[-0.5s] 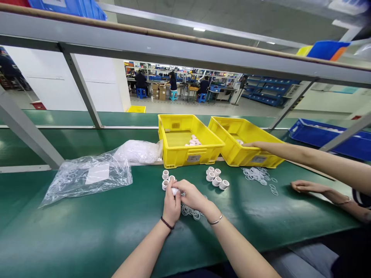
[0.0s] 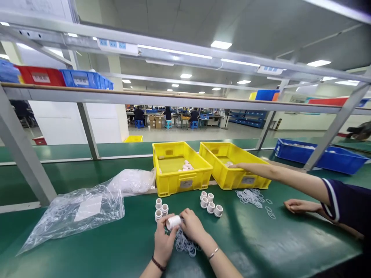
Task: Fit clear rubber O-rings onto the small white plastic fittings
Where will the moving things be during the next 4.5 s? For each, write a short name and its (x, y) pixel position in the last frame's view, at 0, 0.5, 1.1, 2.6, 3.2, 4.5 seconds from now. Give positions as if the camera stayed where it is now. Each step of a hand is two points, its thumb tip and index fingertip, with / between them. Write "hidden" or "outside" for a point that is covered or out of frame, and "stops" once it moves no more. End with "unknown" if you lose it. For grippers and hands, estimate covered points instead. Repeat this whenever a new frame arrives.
small white plastic fitting: (173, 222) (181, 216) (177, 219) (178, 222) (179, 222) (184, 225)
left hand: (175, 225)/(170, 217) (184, 214)/(179, 208) (179, 218)/(179, 214) (182, 220)/(181, 219) (183, 218)/(182, 218) (187, 227)/(186, 221)
right hand: (182, 221)/(180, 218) (182, 221)/(180, 223) (183, 220)/(178, 220) (184, 218)/(181, 218) (185, 216)/(181, 216) (184, 212)/(183, 216)

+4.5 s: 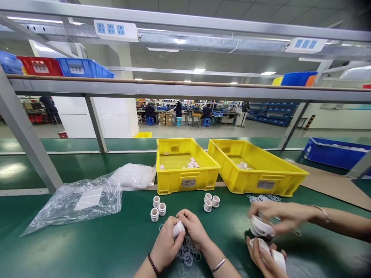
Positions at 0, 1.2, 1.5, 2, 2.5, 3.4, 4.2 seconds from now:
small white plastic fitting: (179, 229) (174, 222) (174, 223) (177, 220) (178, 217) (195, 207) (201, 205)
small white plastic fitting: (155, 215) (155, 215) (155, 215) (155, 215) (155, 215) (155, 215) (168, 215)
left hand: (182, 232)/(182, 225) (173, 221)/(175, 218) (171, 222)/(174, 218) (174, 223)/(176, 217) (174, 222)/(174, 219) (156, 216)/(158, 216) (170, 220)/(168, 209)
right hand: (179, 214)/(179, 218) (180, 218)/(178, 217) (179, 220)/(177, 219) (178, 225)/(178, 220) (181, 217)/(178, 211) (195, 210)/(194, 200) (177, 226)/(175, 225)

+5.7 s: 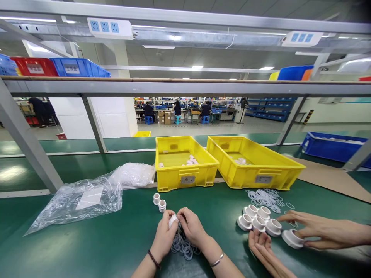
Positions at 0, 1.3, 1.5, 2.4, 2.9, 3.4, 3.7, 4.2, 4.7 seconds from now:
small white plastic fitting: (173, 222) (174, 221) (172, 218) (171, 213) (189, 202) (212, 198) stops
small white plastic fitting: (162, 205) (162, 205) (162, 205) (162, 205) (162, 205) (162, 205) (160, 207) (160, 209) (168, 213)
left hand: (176, 219)/(176, 219) (175, 221)/(175, 215) (170, 216)/(172, 212) (171, 215)/(170, 207) (166, 211)/(161, 201) (158, 210)/(161, 203) (158, 210)/(160, 209) (161, 206)/(158, 203) (171, 211)/(171, 211)
right hand: (180, 216)/(179, 218) (180, 210)/(180, 215) (177, 214)/(175, 212) (177, 214)/(176, 211) (192, 200)/(194, 197) (209, 198)/(209, 190) (198, 200)/(198, 193) (176, 224)/(175, 222) (180, 215)/(179, 215)

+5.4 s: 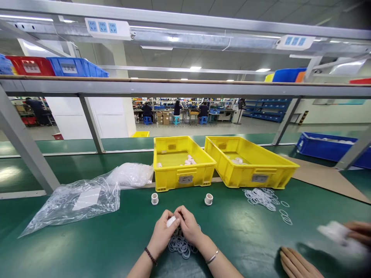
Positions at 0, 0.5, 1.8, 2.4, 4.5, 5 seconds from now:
small white plastic fitting: (171, 222) (175, 226) (170, 217) (168, 212) (195, 202) (195, 202)
small white plastic fitting: (155, 198) (155, 198) (155, 198) (155, 198) (168, 218) (168, 218)
left hand: (178, 218)/(174, 222) (182, 226)/(178, 226) (170, 211)/(172, 216) (166, 210)/(167, 211) (173, 214)/(170, 212) (175, 220)/(172, 211)
right hand: (178, 214)/(177, 218) (176, 211)/(177, 216) (175, 217)/(174, 219) (172, 224)/(174, 214) unknown

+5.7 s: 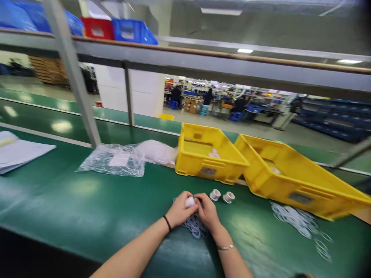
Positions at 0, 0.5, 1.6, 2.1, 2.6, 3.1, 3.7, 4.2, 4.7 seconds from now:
small white plastic fitting: (190, 202) (190, 203) (190, 200) (187, 199) (207, 193) (238, 204) stops
left hand: (196, 207)/(195, 200) (194, 204)/(193, 200) (192, 198)/(192, 196) (187, 191)/(187, 190) (186, 193)/(181, 183) (183, 191)/(179, 185) (181, 191)/(180, 188) (175, 188)/(177, 182) (173, 190)/(171, 181)
right hand: (197, 201)/(193, 200) (197, 200)/(194, 198) (197, 198)/(196, 198) (195, 197)/(195, 193) (209, 195)/(211, 189) (196, 200)/(196, 189) (219, 191)/(224, 187) (211, 193)/(209, 191) (210, 199)/(207, 198)

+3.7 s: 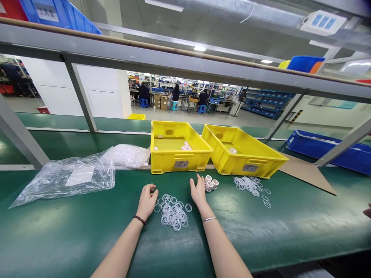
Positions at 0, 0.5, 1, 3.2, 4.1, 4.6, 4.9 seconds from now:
handful of white plastic fittings: hidden hidden hidden (180, 150) (169, 158) (158, 167) (139, 190)
left hand: (157, 190)/(156, 188) (151, 189)/(153, 183) (149, 192)/(146, 183) (147, 190)/(146, 182) (146, 190)/(146, 182) (150, 198)/(140, 175) (144, 195)/(134, 175)
right hand: (192, 180)/(196, 175) (186, 184)/(184, 182) (185, 190)/(183, 189) unknown

